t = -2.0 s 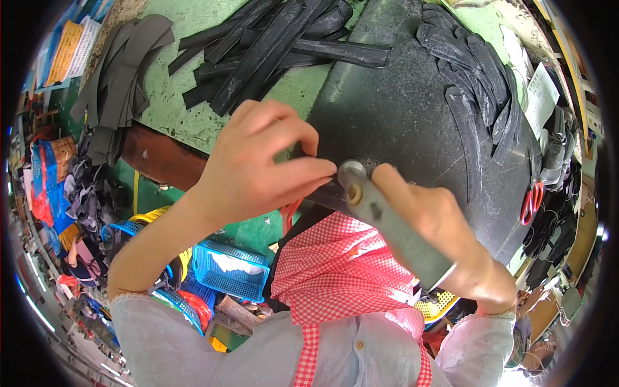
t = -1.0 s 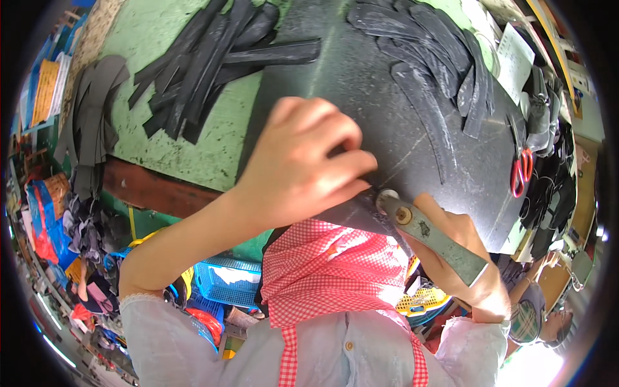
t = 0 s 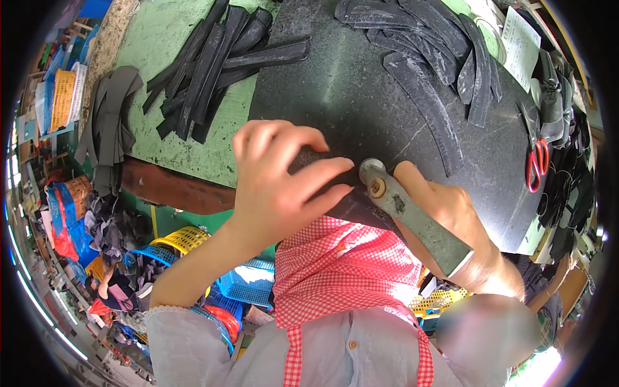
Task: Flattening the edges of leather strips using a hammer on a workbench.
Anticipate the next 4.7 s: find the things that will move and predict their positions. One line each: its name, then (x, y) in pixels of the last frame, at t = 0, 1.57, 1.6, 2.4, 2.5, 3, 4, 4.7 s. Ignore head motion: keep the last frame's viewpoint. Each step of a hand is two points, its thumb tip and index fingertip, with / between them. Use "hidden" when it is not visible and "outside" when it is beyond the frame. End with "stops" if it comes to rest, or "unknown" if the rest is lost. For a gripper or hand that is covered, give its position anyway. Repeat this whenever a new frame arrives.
metal hammer with wooden handle: (406, 211) (392, 210) (382, 214) (465, 227) (460, 224) (446, 216) (393, 210) (348, 199)
black leather strip: (356, 198) (360, 209) (362, 217) (372, 178) (373, 178) (358, 178) (303, 177) (285, 182)
left hand: (333, 186)/(339, 175) (366, 258)/(379, 223) (368, 258)/(379, 222) (375, 189)/(398, 176) (375, 189)/(399, 175) (365, 185)/(378, 178) (308, 185)/(319, 176) (272, 179)/(278, 171)
right hand: (392, 216)/(398, 187) (382, 211)/(378, 184) (378, 213)/(374, 188) (440, 228)/(453, 215) (437, 217)/(449, 203) (428, 214)/(442, 192) (386, 214)/(384, 178) (344, 200)/(340, 179)

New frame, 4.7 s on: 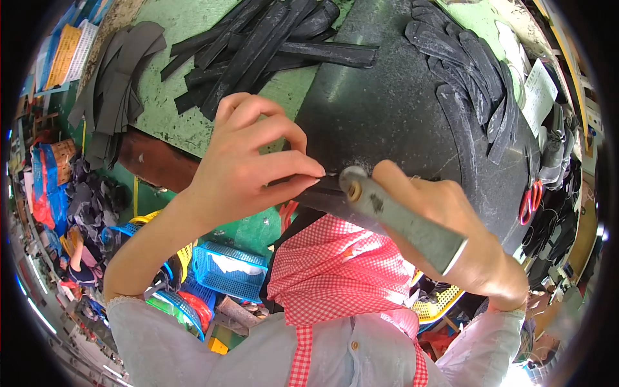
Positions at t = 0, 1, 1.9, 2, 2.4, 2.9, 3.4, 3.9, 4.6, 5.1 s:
metal hammer with wooden handle: (389, 213) (513, 185) (440, 270) (446, 268) (462, 255) (461, 243) (453, 227) (439, 215) (406, 212) (434, 193)
black leather strip: (327, 186) (331, 85) (313, 74) stops
black leather strip: (461, 133) (461, 133) (394, 185) (398, 194) (397, 199) (392, 185) (378, 173) (367, 172) (345, 181) (350, 182)
left hand: (301, 178)/(316, 172) (323, 126)/(348, 116) (401, 214)/(424, 209) (401, 210)/(425, 209) (403, 212)/(425, 212) (387, 200)/(409, 193) (369, 189)/(394, 182) (349, 182)/(370, 173) (323, 175)/(334, 166) (318, 176)/(333, 164)
right hand: (383, 213)/(385, 192) (480, 192)/(481, 169) (426, 275)/(439, 255) (434, 272)/(447, 253) (442, 260)/(453, 243) (448, 244)/(458, 228) (441, 231)/(448, 216) (429, 223)/(432, 201) (401, 203)/(399, 186) (402, 202)/(418, 183)

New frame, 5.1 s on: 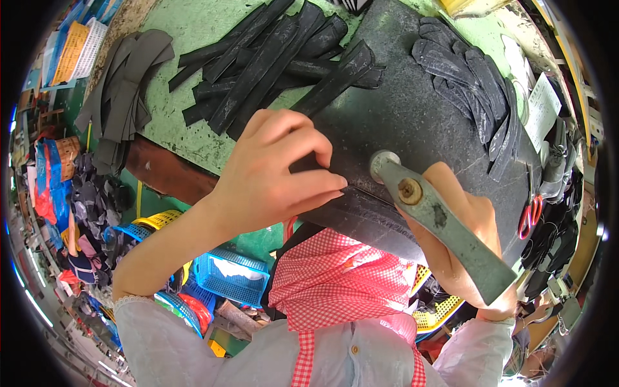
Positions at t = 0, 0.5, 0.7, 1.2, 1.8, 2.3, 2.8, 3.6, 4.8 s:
metal hammer with wooden handle: (433, 213) (404, 207) (381, 231) (378, 228) (397, 215) (380, 220) (418, 198) (404, 211) (462, 274)
black leather strip: (353, 198) (348, 199) (338, 209) (338, 218) (354, 219) (358, 225) (379, 225) (383, 243) (401, 210)
left hand: (322, 191)/(337, 181) (316, 192)/(327, 184) (313, 190)/(322, 177) (313, 202)/(318, 194) (306, 206)/(311, 196) (309, 204)/(314, 192) (335, 193)/(346, 188) (364, 263)/(376, 224) (399, 226)/(420, 226)
right hand: (402, 220)/(418, 203) (391, 217)/(394, 190) (381, 220)/(384, 199) (370, 228)/(378, 202) (379, 216)/(386, 199) (375, 221)/(377, 200) (393, 208)/(405, 187) (388, 213)/(388, 190) (444, 265)/(455, 255)

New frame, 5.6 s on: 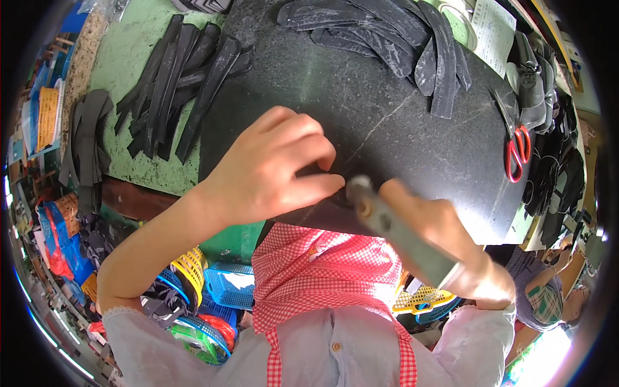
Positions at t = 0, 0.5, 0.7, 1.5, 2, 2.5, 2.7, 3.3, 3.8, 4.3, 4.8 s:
metal hammer with wooden handle: (395, 230) (373, 222) (367, 204) (309, 189) (279, 190) (441, 129) (495, 149) (478, 186) (459, 170) (413, 135) (426, 164)
black leather strip: (305, 174) (279, 171) (269, 169) (240, 173) (232, 182) (216, 89) (209, 93) stops
black leather strip: (445, 66) (445, 66) (445, 66) (445, 66) (445, 66) (445, 66) (445, 66) (383, 131) (310, 160) (311, 176) (311, 176)
left hand: (314, 189)/(329, 180) (288, 184)/(300, 172) (274, 180)/(282, 167) (235, 176)/(236, 163) (241, 221)/(252, 206) (218, 128)/(236, 112) (375, 86)/(421, 50) (332, 139)/(386, 118) (286, 167)/(329, 144) (361, 125)/(383, 110) (356, 122)/(390, 104)
right hand: (389, 228)/(392, 205) (363, 213)/(360, 193) (356, 210)/(355, 183) (304, 196)/(294, 167) (284, 194)/(272, 170) (395, 137)/(392, 113) (467, 151)/(467, 137) (453, 189)/(461, 183) (432, 173)/(444, 165) (408, 126)/(427, 118) (412, 170)/(422, 142)

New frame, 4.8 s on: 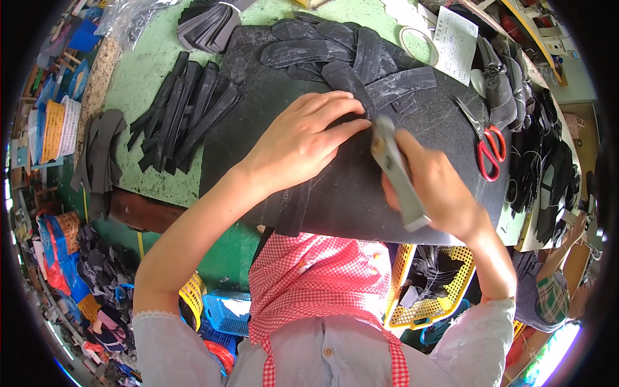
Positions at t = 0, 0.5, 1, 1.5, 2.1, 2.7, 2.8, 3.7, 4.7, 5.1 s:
metal hammer with wooden handle: (397, 172) (388, 275) (360, 276) (373, 264) (371, 250) (335, 239) (344, 221) (303, 204) (271, 187) (291, 174)
black leather strip: (296, 193) (280, 196) (310, 207) (308, 206) (301, 204) (287, 211) (288, 208) (268, 204) (269, 206) (278, 204)
black leather strip: (358, 97) (368, 107) stops
left hand: (333, 141)/(360, 123) (291, 209)/(296, 196) (315, 230)/(337, 211) (312, 217)/(330, 212) (296, 213)/(311, 204) (275, 204)/(287, 191) (268, 200)/(278, 187) (241, 189)/(243, 177) (233, 196)/(229, 188) (236, 190)/(231, 179)
right hand: (385, 179)/(391, 153) (380, 279)/(382, 261) (356, 269)/(365, 254) (365, 259)/(369, 247) (361, 251)/(368, 228) (335, 231)/(340, 216) (334, 222)/(334, 206) (299, 206)/(288, 186) (262, 189)/(263, 176) (275, 185)/(279, 171)

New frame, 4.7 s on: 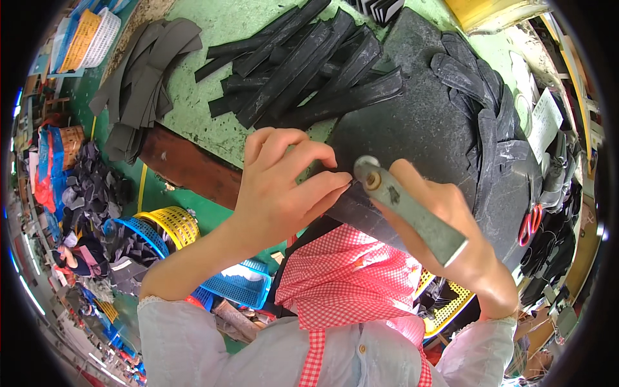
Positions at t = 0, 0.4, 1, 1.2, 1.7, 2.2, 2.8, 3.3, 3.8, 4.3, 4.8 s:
metal hammer with wooden handle: (401, 203) (427, 200) (456, 209) (452, 207) (424, 214) (481, 233) (444, 273) (435, 271) (434, 272) (459, 243) (448, 249)
black leather strip: (363, 208) (373, 209) (390, 224) (386, 225) (383, 226) (393, 225) (396, 199) (395, 208) (394, 209) stops
left hand: (331, 188)/(340, 181) (337, 182)/(344, 171) (369, 185)/(377, 181) (367, 186)/(378, 182) (360, 216)/(378, 205) (384, 239)/(397, 233) (398, 222)/(425, 206) (398, 214)/(416, 204) (396, 214)/(412, 206) (390, 216)/(415, 214) (376, 208)/(396, 202)
right hand: (387, 200)/(398, 189) (404, 202)/(416, 191) (423, 210)/(437, 202) (420, 212)/(434, 201) (413, 222)/(417, 194) (455, 241)/(461, 232) (436, 269)/(446, 258) (431, 262)/(438, 257) (429, 263)/(437, 256) (447, 240)/(454, 232) (440, 249)/(446, 230)

